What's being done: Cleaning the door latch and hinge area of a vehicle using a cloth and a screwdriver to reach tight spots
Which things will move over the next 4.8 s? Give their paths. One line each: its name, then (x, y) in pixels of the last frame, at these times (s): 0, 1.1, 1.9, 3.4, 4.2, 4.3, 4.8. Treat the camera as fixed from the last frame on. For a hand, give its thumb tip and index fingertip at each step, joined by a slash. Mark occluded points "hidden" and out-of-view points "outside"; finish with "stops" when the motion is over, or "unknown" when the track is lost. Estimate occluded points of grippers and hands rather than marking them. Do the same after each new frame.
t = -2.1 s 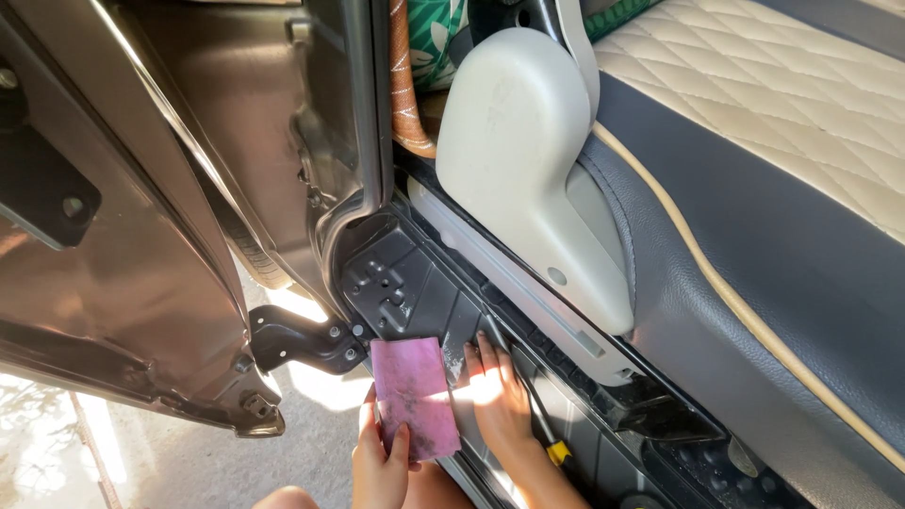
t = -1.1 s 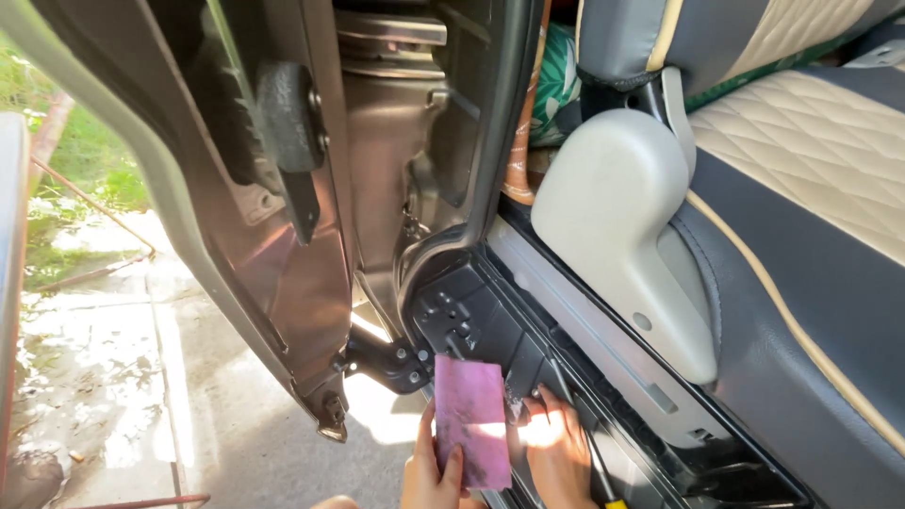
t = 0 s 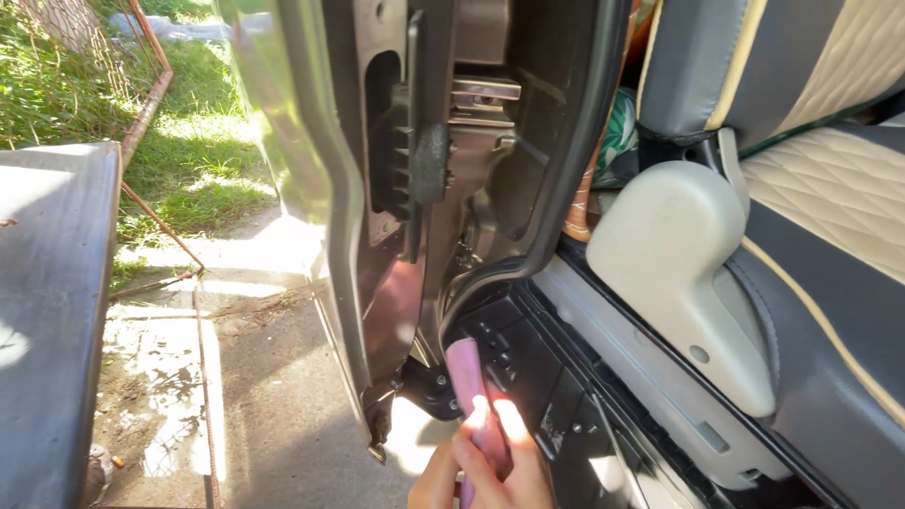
pink cleaning cloth: (471, 389) (427, 250) (437, 263) (398, 119) (437, 229) (438, 249) (429, 266)
left hand: (494, 433)/(499, 427) (365, 309)/(318, 277) (374, 321)/(327, 301) (385, 268)/(359, 251) (373, 249)/(363, 242) (390, 274)/(348, 261) (386, 321)/(395, 321)
right hand: (456, 457)/(490, 403) (394, 270)/(390, 254) (419, 298)/(420, 257) (415, 134)/(405, 103) (326, 228)/(374, 218) (398, 260)/(388, 247) (418, 280)/(397, 265)

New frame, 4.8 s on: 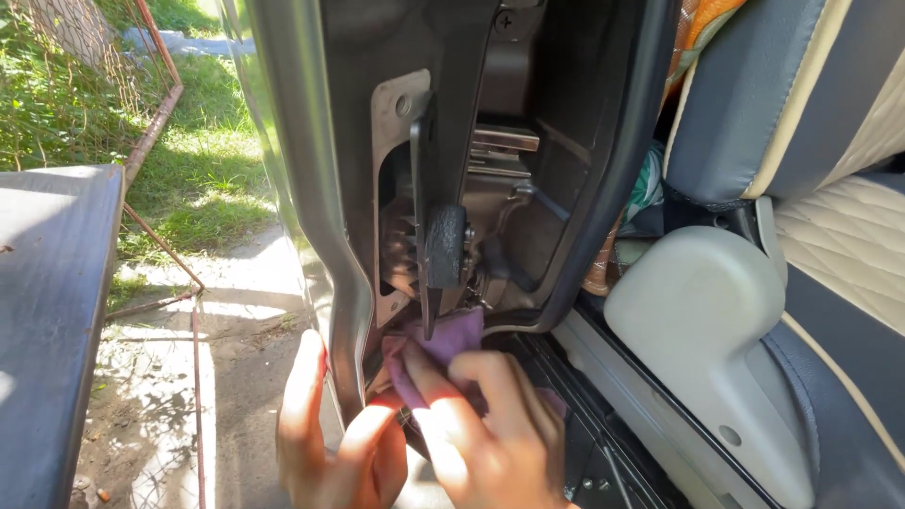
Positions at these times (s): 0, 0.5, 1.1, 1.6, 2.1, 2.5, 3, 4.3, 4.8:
pink cleaning cloth: (436, 353) (431, 358) (415, 342) (419, 335) (431, 319) (437, 326) (425, 341) (422, 358) (455, 342)
left hand: (386, 399)/(396, 396) (376, 419)/(334, 397) (358, 454)/(317, 397) (385, 393)/(357, 449) (347, 430)/(327, 381) (348, 433)/(327, 388) (373, 386)/(317, 406) (356, 412)/(337, 403) (466, 315)/(400, 250)
right hand: (423, 370)/(400, 352) (397, 368)/(402, 350) (378, 372)/(388, 345) (390, 346)/(412, 372) (395, 329)/(399, 317) (398, 339)/(410, 372) (340, 413)/(353, 380) (386, 384)/(413, 414) (421, 404)/(416, 400)

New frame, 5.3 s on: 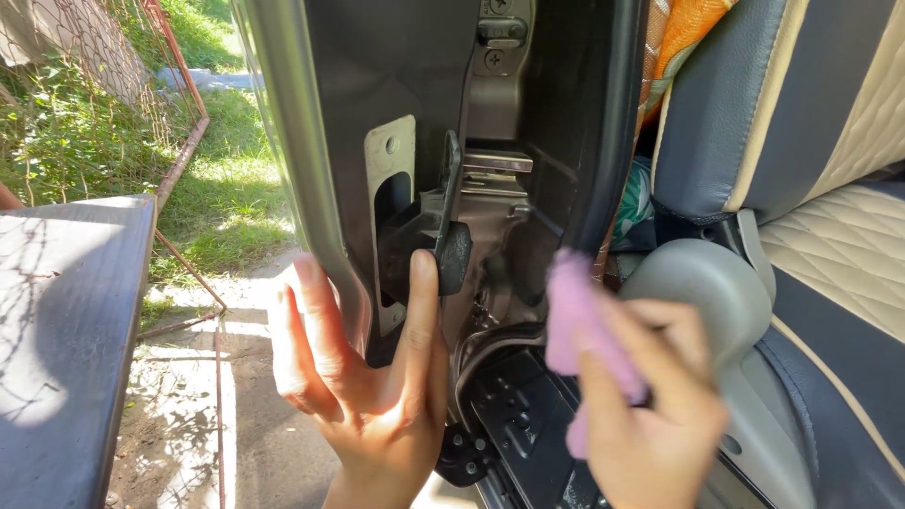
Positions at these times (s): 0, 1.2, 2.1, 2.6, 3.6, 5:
pink cleaning cloth: (583, 336) (446, 219) (455, 217) (445, 207) (522, 272) (519, 240)
black door latch plate with rubber bumper: (447, 240) hidden hidden hidden (441, 249) (403, 243)
left hand: (424, 311)/(424, 263) (398, 321)/(317, 293) (395, 339)/(389, 290) (404, 336)/(392, 292) (411, 335)/(387, 291) (410, 320)/(383, 277)
right hand: (589, 341)/(596, 292) (388, 250)/(388, 225) (412, 259)/(391, 217) (399, 257)/(392, 207) (530, 304)/(509, 263) (517, 243)/(509, 224)

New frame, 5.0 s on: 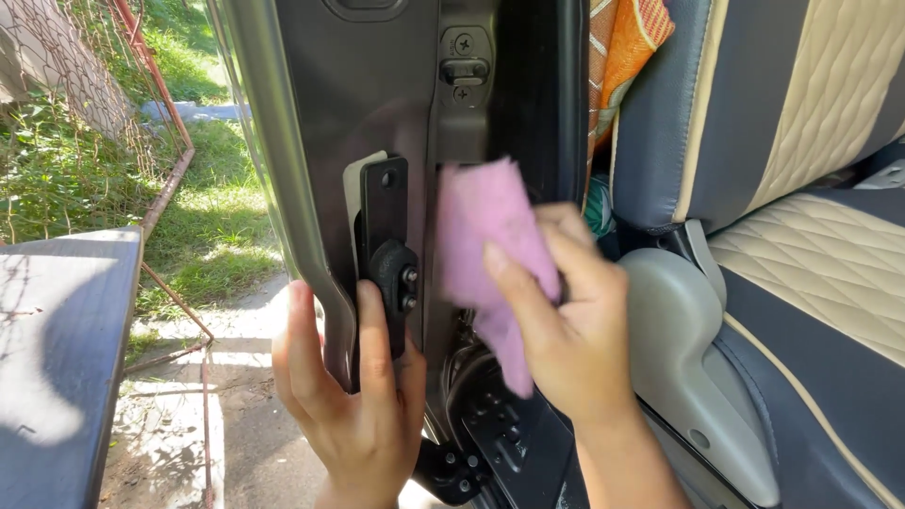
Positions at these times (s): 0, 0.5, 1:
pink cleaning cloth: (492, 254) (445, 259) (432, 145)
black door latch plate with rubber bumper: (387, 262) (400, 280) (423, 277)
left hand: (396, 333)/(369, 293) (423, 351)/(375, 320) (423, 350)/(407, 325)
right hand: (490, 257)/(483, 240) (449, 282)/(436, 256) (460, 176)/(397, 153)

